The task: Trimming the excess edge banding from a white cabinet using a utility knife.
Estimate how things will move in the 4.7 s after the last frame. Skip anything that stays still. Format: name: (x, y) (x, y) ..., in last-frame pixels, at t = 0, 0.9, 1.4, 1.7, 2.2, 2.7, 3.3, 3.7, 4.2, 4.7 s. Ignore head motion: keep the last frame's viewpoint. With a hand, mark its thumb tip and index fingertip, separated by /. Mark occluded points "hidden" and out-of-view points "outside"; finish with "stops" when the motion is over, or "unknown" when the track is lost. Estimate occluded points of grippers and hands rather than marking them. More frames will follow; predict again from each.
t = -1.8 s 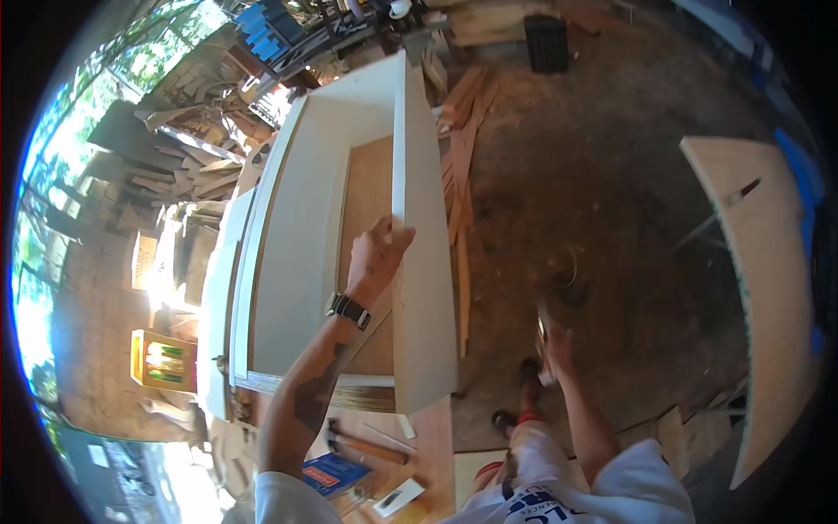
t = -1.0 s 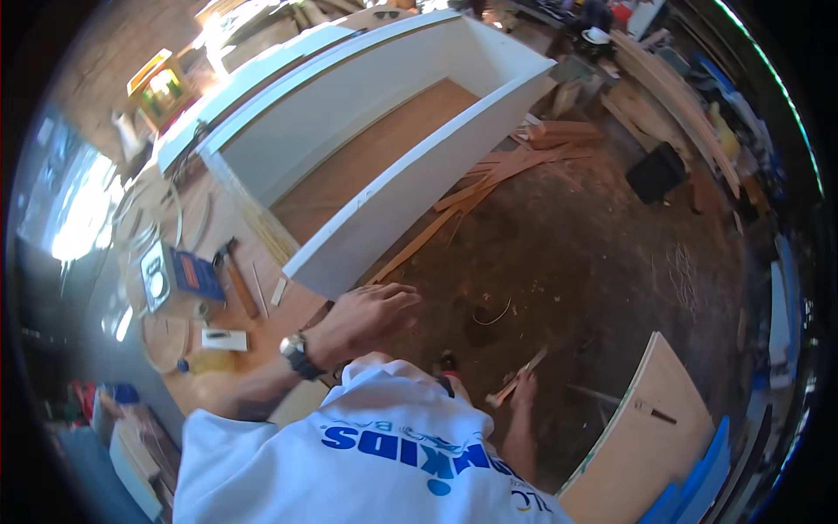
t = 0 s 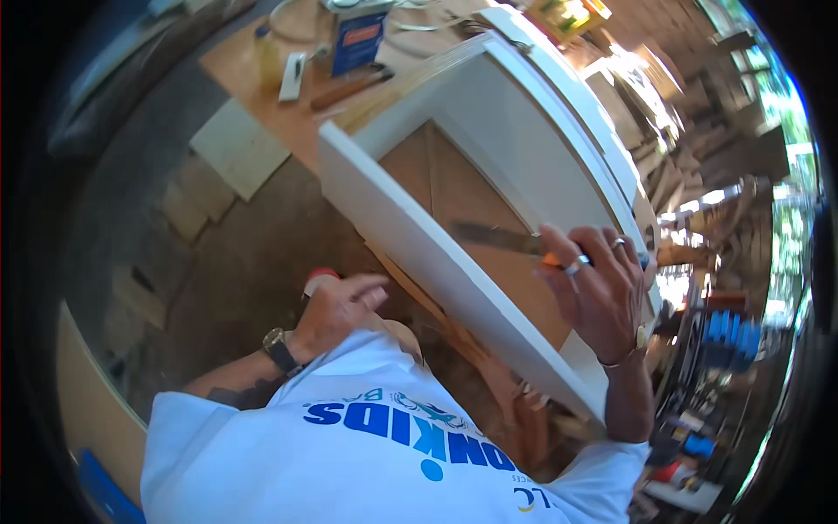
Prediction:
orange and black utility knife: (550, 245) (498, 194) (489, 188) (505, 194) (507, 201) (480, 162) (365, 37) (359, 38) (358, 27) (367, 24)
left hand: (381, 307)/(382, 281) (457, 239)/(445, 236) (455, 229)/(441, 228) (469, 235)/(456, 231) (471, 236)/(457, 232) (429, 206)/(414, 203) (334, 112)/(332, 106) (331, 110)/(328, 106) (323, 101)/(315, 96) (326, 105)/(320, 101)
right hand: (545, 267)/(549, 232) (484, 219)/(465, 213) (477, 209)/(450, 207) (491, 218)/(461, 212) (493, 216)/(463, 214) (450, 184)/(432, 175) (332, 94)/(336, 68) (331, 100)/(345, 64) (322, 92)/(339, 54) (332, 109)/(343, 64)

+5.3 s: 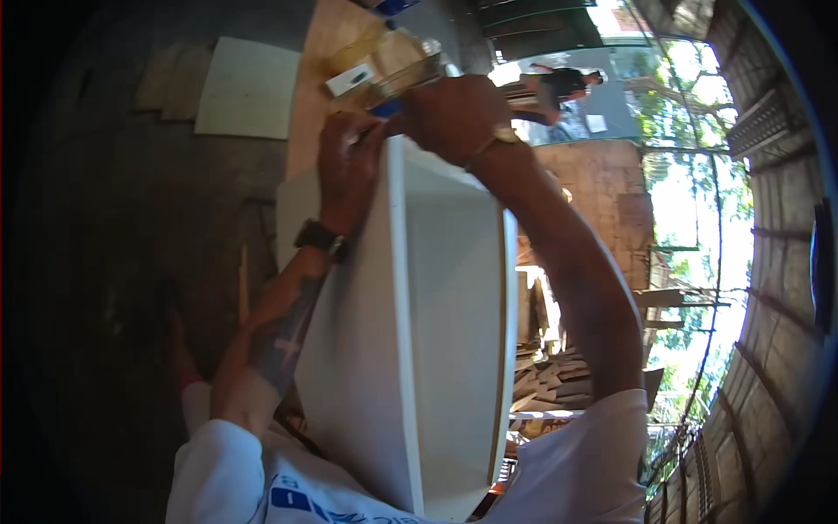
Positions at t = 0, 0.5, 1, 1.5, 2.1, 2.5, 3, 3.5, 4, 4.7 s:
orange and black utility knife: (469, 110) (480, 115) (480, 119) (477, 116) (477, 126) (478, 129) (479, 146) (478, 156) (479, 167) (477, 155)
left hand: (384, 129)/(377, 124) (389, 129)/(384, 126) (392, 133)/(388, 130) (391, 124)/(383, 117) (392, 134)/(387, 129) (392, 139)/(387, 131) (393, 156)/(387, 150) (392, 167)/(387, 163) (390, 174)/(385, 166) (386, 160)/(381, 152)
right hand: (386, 127)/(421, 114) (399, 125)/(426, 110) (401, 123)/(435, 114) (414, 114)/(442, 113) (402, 122)/(434, 113) (406, 125)/(436, 120) (401, 142)/(431, 133) (404, 158)/(430, 146) (404, 170)/(424, 154) (399, 149)/(423, 134)

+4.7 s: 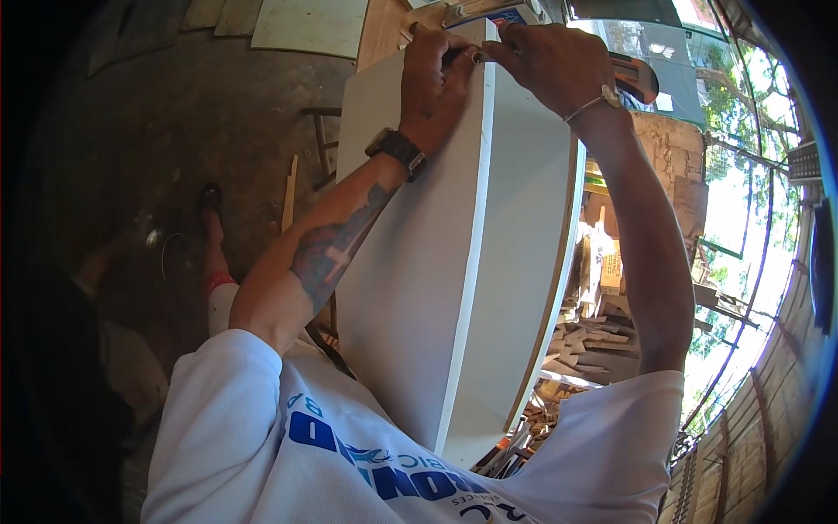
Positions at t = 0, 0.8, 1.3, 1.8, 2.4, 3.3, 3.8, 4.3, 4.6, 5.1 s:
orange and black utility knife: (563, 67) (563, 78) (559, 99) (560, 67) (563, 75) (562, 84) (558, 71) (559, 82) (558, 71) (557, 80)
left hand: (473, 55)/(468, 48) (472, 67)/(467, 59) (470, 90)/(465, 82) (472, 59)/(467, 50) (472, 65)/(470, 57) (472, 76)/(469, 68) (471, 57)/(467, 50) (471, 69)/(466, 61) (471, 58)/(465, 50) (469, 68)/(465, 59)
right hand: (487, 46)/(510, 40) (485, 63)/(511, 57) (487, 80)/(510, 80) (488, 53)/(512, 46) (492, 59)/(517, 60) (489, 72)/(514, 68) (486, 56)/(511, 54) (485, 67)/(512, 62) (486, 55)/(512, 51) (484, 63)/(507, 58)

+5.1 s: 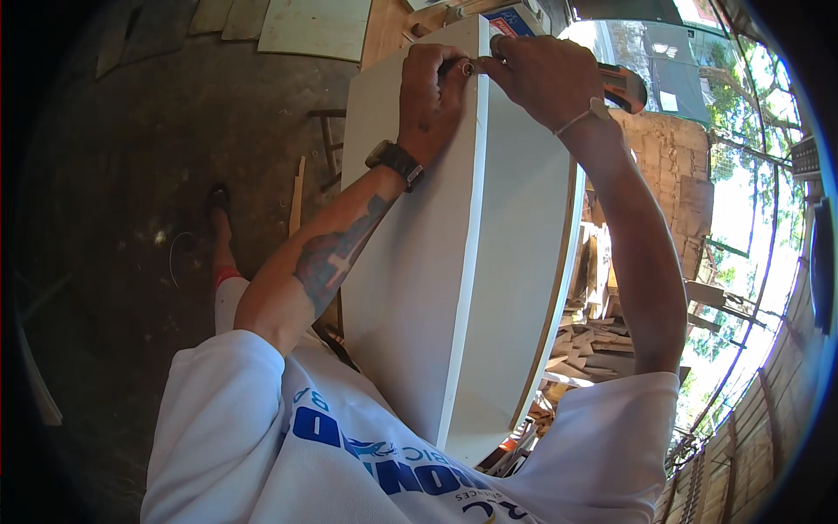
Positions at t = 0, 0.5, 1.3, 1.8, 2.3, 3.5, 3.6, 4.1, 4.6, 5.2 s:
orange and black utility knife: (553, 76) (552, 74) (551, 93) (549, 120) (546, 152) (533, 156) (531, 128) (525, 132) (532, 158) (527, 151)
left hand: (466, 67)/(461, 58) (467, 62)/(463, 55) (466, 83)/(461, 76) (464, 108)/(461, 102) (461, 139)/(461, 133) (449, 141)/(448, 134) (444, 109)/(442, 102) (446, 119)/(443, 113) (455, 148)/(453, 142) (449, 138)/(447, 132)
right hand: (479, 61)/(502, 57) (482, 60)/(505, 57) (487, 80)/(505, 76) (482, 107)/(502, 102) (484, 136)/(500, 136) (468, 142)/(488, 133) (465, 115)/(485, 109) (462, 120)/(484, 115) (472, 149)/(493, 145) (464, 141)/(485, 131)

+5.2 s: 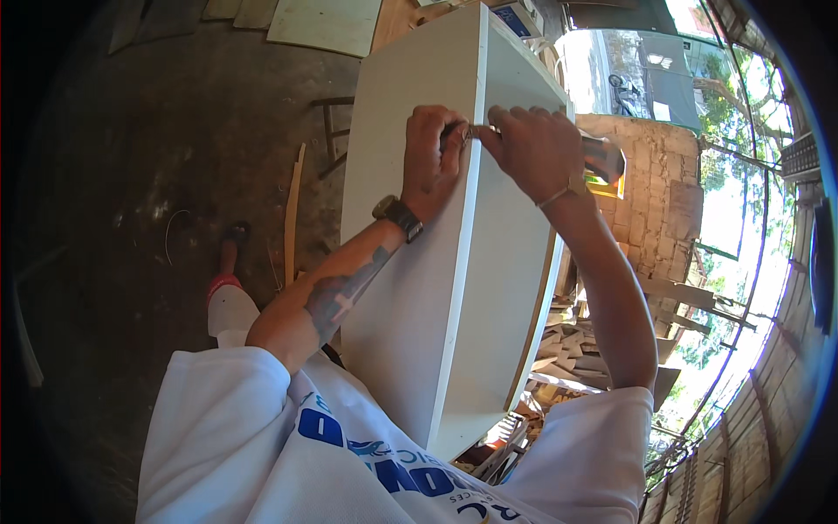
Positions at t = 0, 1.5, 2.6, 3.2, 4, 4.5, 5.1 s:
orange and black utility knife: (540, 144) (535, 163) (533, 176) (535, 176) (532, 198) (528, 206) (520, 244)
left hand: (463, 128)/(462, 122) (455, 147)/(454, 142) (451, 161)/(449, 156) (445, 164)/(445, 158) (451, 184)/(450, 177) (446, 194)/(445, 186) (445, 215)/(446, 202)
right hand: (479, 131)/(499, 123) (483, 145)/(496, 153) (482, 160)/(492, 164) (484, 163)/(495, 170) (477, 183)/(493, 188) (474, 196)/(489, 199) (493, 233)/(490, 224)

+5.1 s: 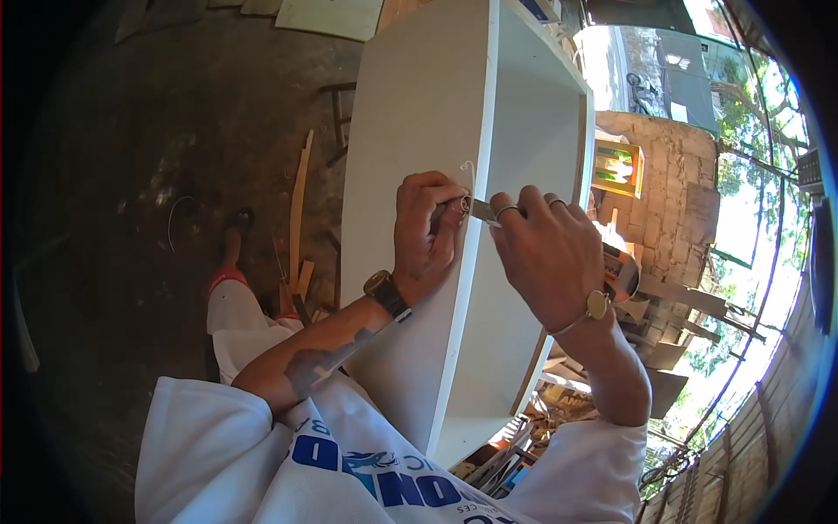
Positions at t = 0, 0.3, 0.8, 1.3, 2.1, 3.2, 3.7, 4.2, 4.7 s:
orange and black utility knife: (541, 237) (553, 238) (554, 266) (557, 231) (564, 184) (565, 180) (568, 186) (546, 202) (543, 178)
left hand: (459, 203)/(461, 188) (491, 225)/(494, 196) (473, 271)/(474, 258) (462, 212)/(469, 198) (464, 163)/(468, 154) (466, 185)/(470, 177) (468, 183)/(472, 177) (457, 204)/(461, 197) (455, 187)/(459, 174)
right hand: (511, 224)/(508, 214) (526, 233)/(522, 215) (536, 274)/(523, 238) (527, 228)/(517, 209) (515, 175)/(507, 162) (493, 183)/(506, 168) (506, 187)/(519, 173) (493, 210)/(493, 195) (490, 192)/(490, 183)

